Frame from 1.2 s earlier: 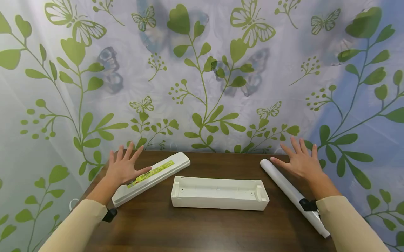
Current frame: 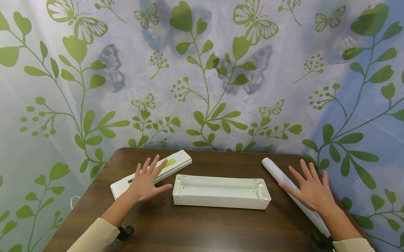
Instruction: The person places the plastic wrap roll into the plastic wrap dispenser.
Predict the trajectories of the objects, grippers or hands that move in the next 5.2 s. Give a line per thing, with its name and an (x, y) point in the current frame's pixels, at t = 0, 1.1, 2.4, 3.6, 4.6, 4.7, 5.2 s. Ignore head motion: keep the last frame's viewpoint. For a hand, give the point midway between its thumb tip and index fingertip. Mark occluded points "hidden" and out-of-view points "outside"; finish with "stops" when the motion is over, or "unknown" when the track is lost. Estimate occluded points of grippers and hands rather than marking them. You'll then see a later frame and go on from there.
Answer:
left hand: (171, 174) (183, 180) (183, 186) stops
right hand: (290, 175) (298, 191) (306, 200) (307, 202) (305, 201) (305, 201) (300, 197)

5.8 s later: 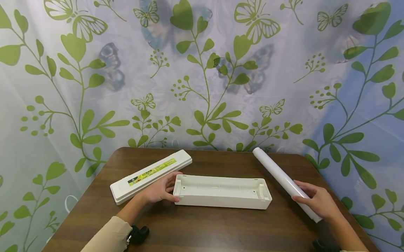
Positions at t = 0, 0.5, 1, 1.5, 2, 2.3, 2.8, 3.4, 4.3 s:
white plastic wrap roll: (286, 183) (283, 179) (278, 175) (273, 175) (267, 175) (261, 175) (253, 175) (244, 177) (235, 179)
right hand: (297, 190) (295, 186) (291, 182) (287, 182) (282, 183) (277, 183) (269, 182) (262, 182) (254, 183)

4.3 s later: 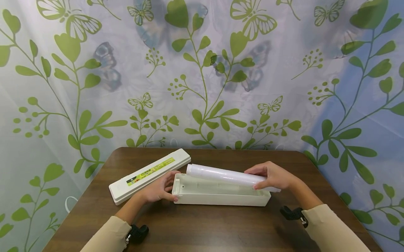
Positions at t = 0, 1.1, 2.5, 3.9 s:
white plastic wrap roll: (234, 178) (225, 182) (221, 186) (220, 187)
right hand: (253, 181) (244, 184) (239, 187) (240, 188)

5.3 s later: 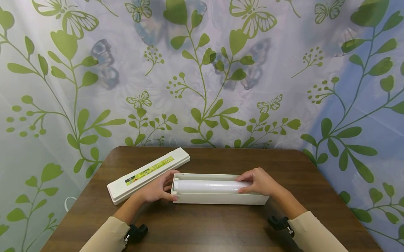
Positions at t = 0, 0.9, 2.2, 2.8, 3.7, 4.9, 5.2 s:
left hand: (181, 187) (182, 187) (182, 186) (182, 186) (169, 181) (141, 179) (135, 182)
right hand: (240, 188) (251, 184) (270, 178) (269, 183) (265, 185) stops

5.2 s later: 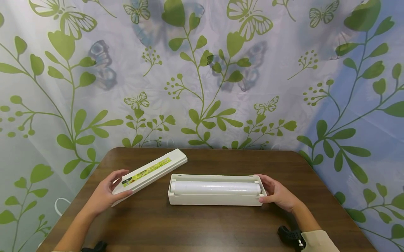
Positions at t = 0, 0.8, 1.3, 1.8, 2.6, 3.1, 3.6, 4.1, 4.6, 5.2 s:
left hand: (132, 183) (126, 188) (123, 190) (120, 190) (119, 192) (119, 192) (120, 191) (119, 189) stops

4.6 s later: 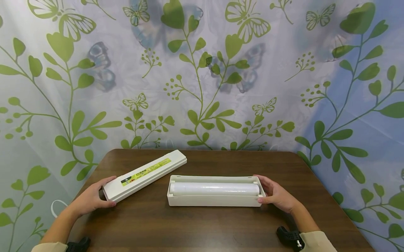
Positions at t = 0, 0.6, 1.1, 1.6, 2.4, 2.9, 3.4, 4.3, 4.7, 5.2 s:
white dispenser lid with yellow-green label: (146, 175) (146, 173) (147, 174) (149, 173) (155, 167) (162, 164) (167, 165) (181, 171) (185, 172) (190, 172)
left hand: (118, 190) (117, 189) (119, 189) (120, 188) (125, 184) (131, 182) (135, 184) (147, 189) (150, 186) (155, 185)
right hand: (258, 189) (258, 188) (258, 188) (258, 189) (258, 188) (259, 188) (260, 189) (263, 186) (258, 181) (252, 173)

